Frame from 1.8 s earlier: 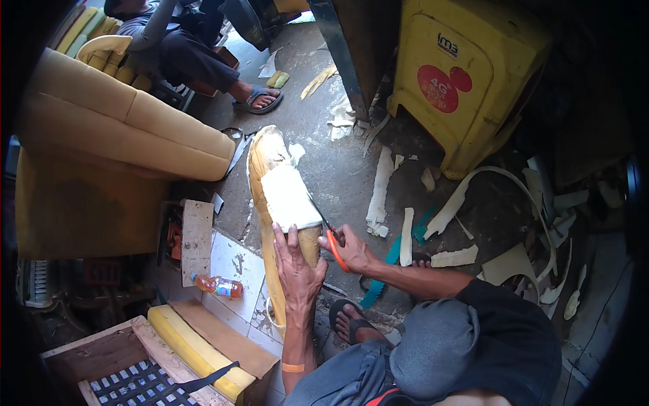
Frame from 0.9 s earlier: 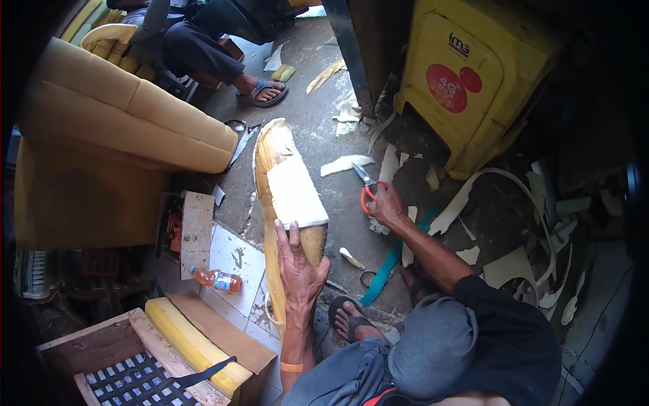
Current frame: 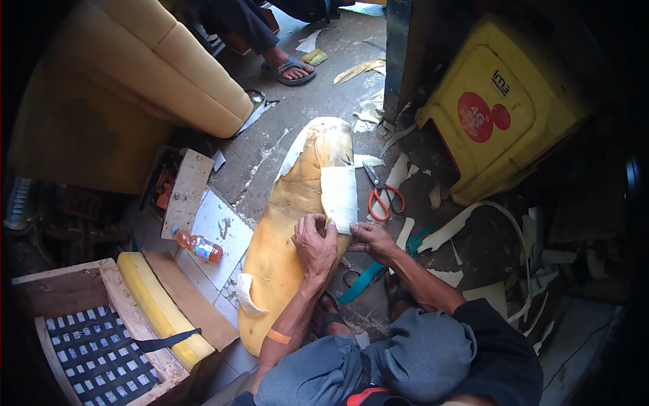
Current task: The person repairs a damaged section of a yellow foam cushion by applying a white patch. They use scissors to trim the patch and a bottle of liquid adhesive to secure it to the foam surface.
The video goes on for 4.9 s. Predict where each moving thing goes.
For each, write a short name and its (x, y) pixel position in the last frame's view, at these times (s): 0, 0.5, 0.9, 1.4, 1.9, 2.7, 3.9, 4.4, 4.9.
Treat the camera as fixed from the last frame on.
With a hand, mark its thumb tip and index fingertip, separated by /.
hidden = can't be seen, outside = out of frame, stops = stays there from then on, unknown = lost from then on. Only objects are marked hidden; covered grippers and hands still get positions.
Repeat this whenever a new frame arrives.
yellow foam cushion: (294, 228) (305, 241) (306, 245) (305, 245) (313, 245) stops
white foam patch: (340, 198) (359, 205) (361, 202) (365, 207) (359, 209) (359, 209) (359, 209) (360, 204) (363, 199)
plastic bottle of amber adhesive: (199, 246) (199, 246) (199, 246) (199, 246) (201, 243) (272, 220) (228, 212) stops
left hand: (333, 223)/(323, 220) (372, 260)/(367, 235) (368, 269)/(369, 249) (360, 262)/(358, 244) (208, 237)/(202, 256) (274, 246)/(269, 230) (237, 214)/(232, 212) (379, 256)/(372, 230) (379, 264)/(378, 257)
right hand: (352, 223)/(343, 228) (367, 235)/(365, 230) (364, 222)/(367, 217) (371, 221)/(372, 216) (387, 230)/(386, 223) (289, 214)/(287, 181) (365, 217)/(359, 189) (375, 222)/(368, 205) (369, 229)/(358, 212)

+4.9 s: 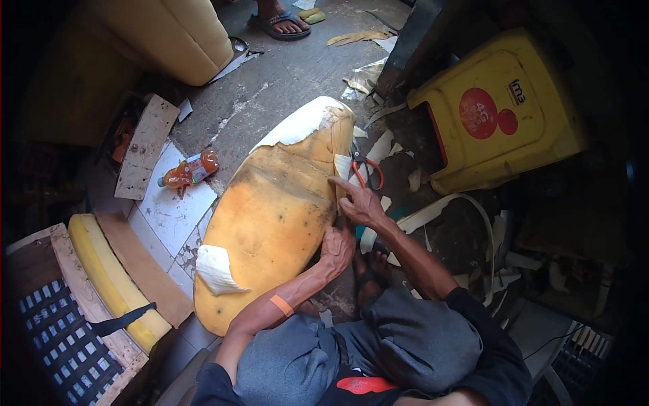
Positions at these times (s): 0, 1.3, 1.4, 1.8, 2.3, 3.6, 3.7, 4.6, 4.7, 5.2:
left hand: (347, 240)/(346, 232) (345, 242)/(343, 214) (344, 241)/(343, 214) (342, 242)/(342, 225) (343, 240)/(341, 227) (333, 183)/(327, 185) (328, 188)/(324, 187) (337, 194)/(329, 194) (337, 195)/(329, 195) (327, 198)/(323, 198)
right hand: (345, 203)/(334, 183) (348, 231)/(335, 213) (345, 231)/(333, 214) (360, 214)/(342, 200) (366, 225)/(344, 209) (344, 177)/(348, 157) (343, 178)/(347, 157) (344, 184)/(348, 161) (344, 185)/(349, 161) (342, 191)/(346, 165)

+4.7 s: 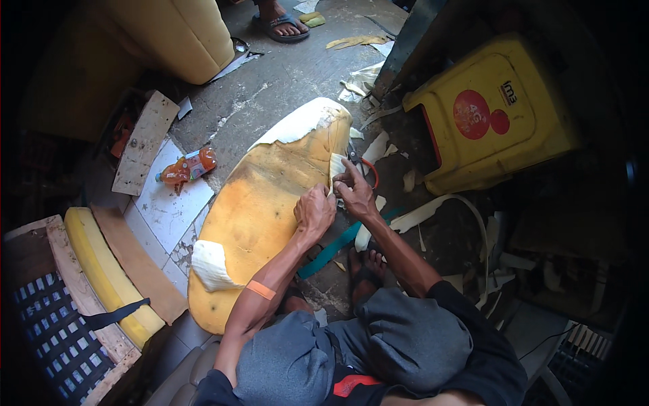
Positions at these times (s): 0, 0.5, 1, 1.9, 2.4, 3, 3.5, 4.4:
plastic bottle of amber adhesive: (189, 167) (189, 167) (189, 167) (189, 167) (189, 168) (189, 159) (210, 158) (191, 170)
left hand: (332, 194)/(324, 194) (322, 196)/(317, 196) (338, 210)/(336, 205) (342, 233)/(341, 222) (181, 182)/(173, 157) (183, 154)/(189, 154) (201, 148)/(207, 147) (337, 193)/(322, 170)
right hand: (338, 184)/(343, 161) (336, 190)/(340, 164) (334, 187)/(350, 157) (351, 207)/(335, 195) (363, 208)/(362, 184) (293, 213)/(287, 191) (246, 214)/(255, 184) (361, 162)/(354, 145)

